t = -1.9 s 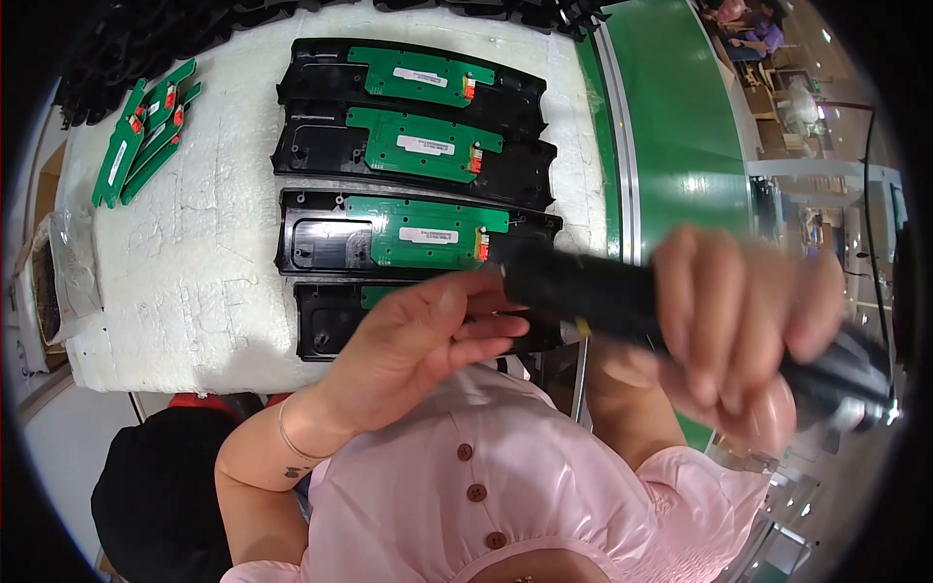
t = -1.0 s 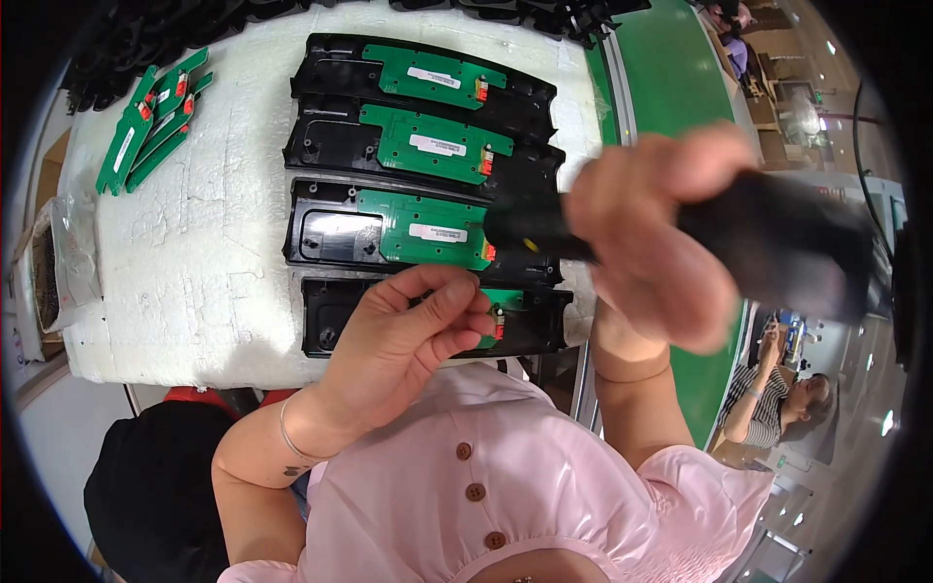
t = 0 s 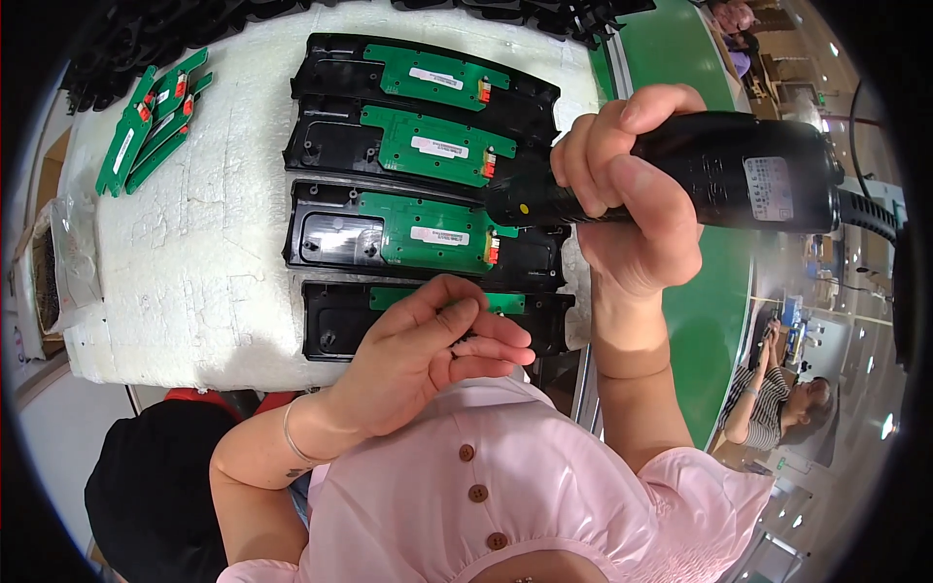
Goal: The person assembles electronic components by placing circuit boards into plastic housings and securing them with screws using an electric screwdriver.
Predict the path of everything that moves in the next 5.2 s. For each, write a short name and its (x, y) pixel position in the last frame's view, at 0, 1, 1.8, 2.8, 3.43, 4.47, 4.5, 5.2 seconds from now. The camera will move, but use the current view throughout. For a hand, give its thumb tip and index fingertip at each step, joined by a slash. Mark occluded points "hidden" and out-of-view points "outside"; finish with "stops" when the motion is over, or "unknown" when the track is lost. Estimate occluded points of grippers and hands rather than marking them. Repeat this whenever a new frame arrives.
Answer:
black electric screwdriver: (656, 178) (696, 387) (677, 242) (723, 371) (717, 187) (721, 381) (717, 382) (692, 291)
handful of small black screws: (459, 344) hidden hidden hidden (492, 337) hidden hidden (465, 345)
left hand: (464, 297)/(500, 306) (459, 290)/(490, 291) (483, 339)/(511, 351) (482, 283)/(504, 279) (500, 291)/(539, 299) (474, 270)/(495, 275) (472, 270)/(495, 276) (465, 288)/(515, 292)
right hand: (631, 163)/(631, 104) (747, 515)/(812, 449) (657, 233)/(662, 161) (771, 485)/(827, 421) (688, 174)/(691, 130) (751, 511)/(812, 440) (747, 510)/(809, 439) (684, 321)/(720, 229)

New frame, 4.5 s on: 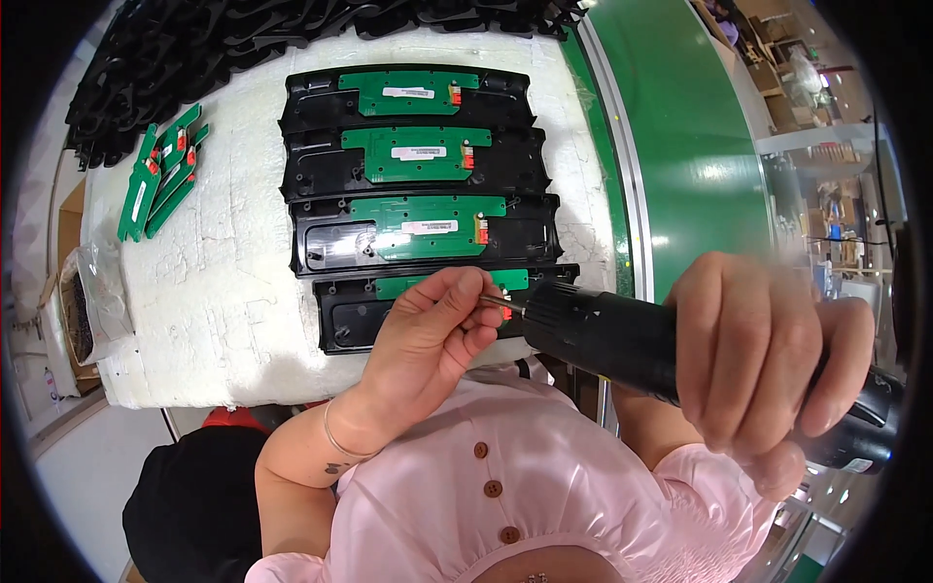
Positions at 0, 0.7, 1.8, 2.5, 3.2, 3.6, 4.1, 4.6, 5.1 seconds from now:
black electric screwdriver: (692, 359) (623, 260) (727, 308) (519, 156) (330, 173) (691, 301) (615, 101) (391, 45) (355, 70)
handful of small black screws: hidden (459, 345) hidden (439, 380) hidden hidden (427, 332) hidden hidden
left hand: (457, 274)/(482, 277) (452, 292)/(504, 291) (357, 272)/(374, 268) (436, 345)/(465, 325) (323, 302)/(339, 287) (320, 290)/(347, 290) (399, 290)/(464, 281) (391, 328)/(420, 333) (380, 320)/(395, 303)
right hand: (739, 504)/(811, 417) (616, 293)/(646, 188) (649, 450)/(710, 396) (423, 190)/(423, 114) (307, 255)/(293, 192) (554, 496)/(651, 444) (477, 131)/(484, 39) (323, 97)/(313, 64) (285, 144)/(283, 117)

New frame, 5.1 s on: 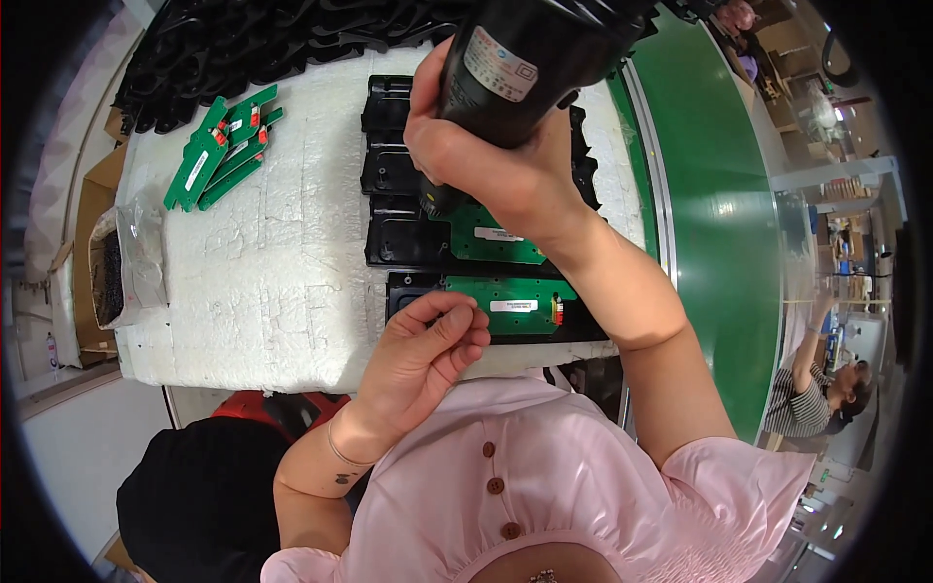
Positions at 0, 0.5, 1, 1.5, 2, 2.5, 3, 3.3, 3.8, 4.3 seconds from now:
black electric screwdriver: (496, 90) (709, 371) (671, 323) (642, 283) (668, 398) (670, 423) (644, 254) (638, 258) (673, 420) (633, 361)
handful of small black screws: hidden hidden (525, 388) (515, 384) (504, 380) (493, 376) (505, 392) (483, 370) (485, 381) (488, 393)
left hand: (453, 313)/(466, 300) (474, 306)/(494, 305) (526, 352)/(558, 349) (507, 364)/(522, 352) (473, 343)/(495, 334) (483, 343)/(514, 338) (504, 364)/(526, 363) (505, 362)/(520, 357) (478, 336)/(498, 340) (484, 360)/(522, 354)
right hand: (422, 137)/(424, 112) (761, 454)/(816, 387) (661, 322)/(676, 261) (579, 287)/(591, 251) (715, 447)/(771, 387) (689, 459)/(742, 401) (603, 255)/(600, 205) (563, 266)/(572, 225) (707, 494)/(768, 438) (599, 379)/(623, 310)

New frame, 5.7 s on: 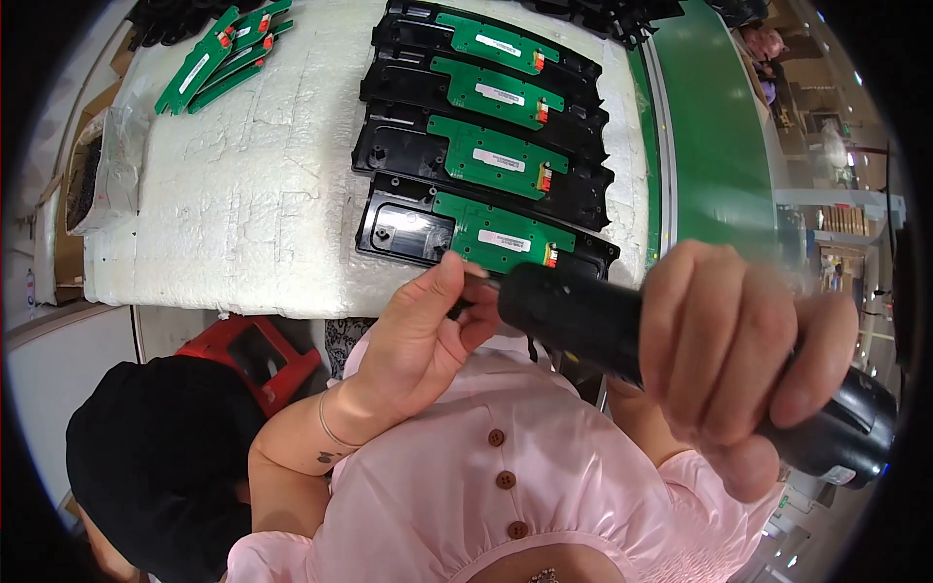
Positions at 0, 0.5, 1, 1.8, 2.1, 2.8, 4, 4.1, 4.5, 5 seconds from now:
black electric screwdriver: (682, 350) (613, 126) (582, 124) (704, 337) (696, 285) (676, 264) (713, 207) (709, 200) (697, 180) (683, 141)
handful of small black screws: (458, 309) (469, 336) hidden hidden (490, 330) hidden (525, 330) (518, 328) (491, 295) (501, 292)
left hand: (449, 257)/(488, 269) (471, 294)/(501, 306) (471, 281)/(493, 283) (451, 254)/(481, 267) (492, 283)/(540, 299) (497, 301)/(521, 303) (532, 291)/(556, 300) (528, 291)/(548, 304) (528, 292)/(544, 289) (541, 285)/(551, 275)
right hand: (721, 459)/(784, 361) (533, 136)/(530, 61) (464, 148)/(493, 77) (752, 461)/(822, 370) (692, 319)/(730, 247) (616, 274)/(644, 207) (696, 197)/(700, 141) (688, 188)/(692, 136) (661, 170)/(667, 132) (639, 141)/(634, 105)

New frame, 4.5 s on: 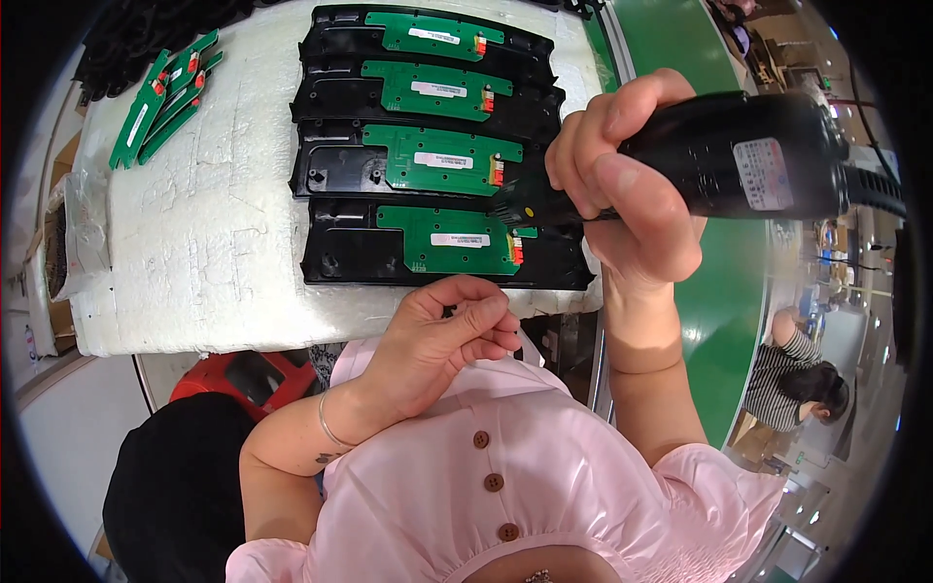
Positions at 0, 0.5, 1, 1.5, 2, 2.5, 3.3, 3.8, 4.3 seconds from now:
black electric screwdriver: (659, 166) (645, 126) (719, 351) (710, 296) (663, 212) (717, 342) (712, 371) (697, 281) (678, 287)
handful of small black screws: (450, 309) (462, 303) (474, 313) (485, 323) (472, 332) (450, 308) (486, 318) (482, 349) (454, 316)
left hand: (488, 302)/(507, 295) (503, 292)/(515, 278) (474, 273)/(495, 274) (486, 277)/(528, 284) (479, 295)/(515, 294) (482, 294)/(504, 292) (483, 280)/(521, 287) (491, 316)/(509, 341) (486, 305)/(498, 307)
right hand: (611, 160)/(617, 111) (578, 130)/(570, 84) (783, 440)/(841, 372) (691, 295)/(726, 213) (607, 216)/(623, 157) (764, 426)/(822, 366) (729, 478)/(788, 408) (660, 295)/(681, 223) (613, 293)/(650, 240)

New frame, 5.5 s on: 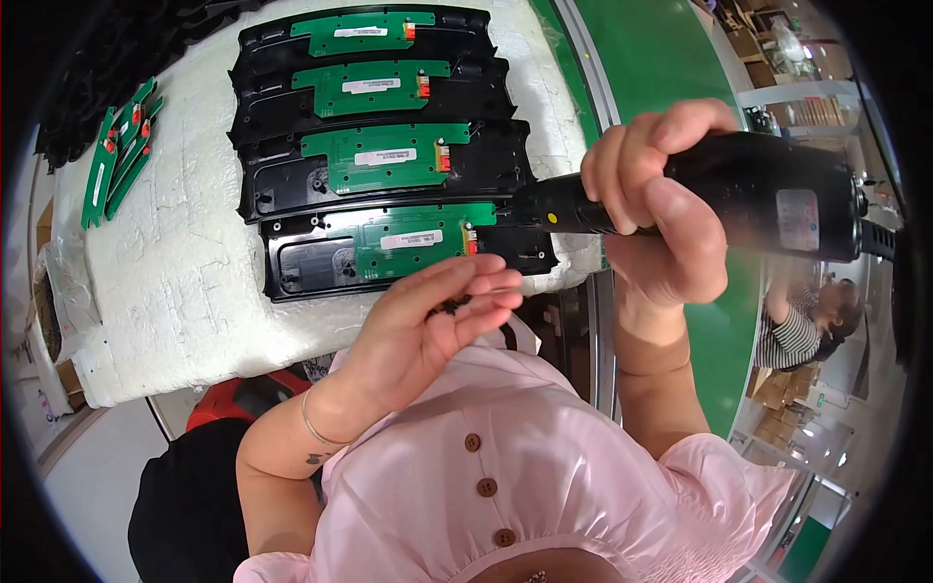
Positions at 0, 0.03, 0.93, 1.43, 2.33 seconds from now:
black electric screwdriver: (678, 197) (674, 192) (663, 62) (556, 74) (631, 8)
handful of small black screws: (452, 305) (448, 301) (270, 286) hidden hidden
left hand: (460, 261)/(505, 268) (457, 260)/(501, 264) (244, 235)/(264, 254) (63, 288)/(66, 286) unknown
right hand: (670, 187)/(668, 117) (666, 183)/(664, 114) (671, 15)/(643, 3) (547, 83)/(556, 58) (709, 342)/(752, 342)

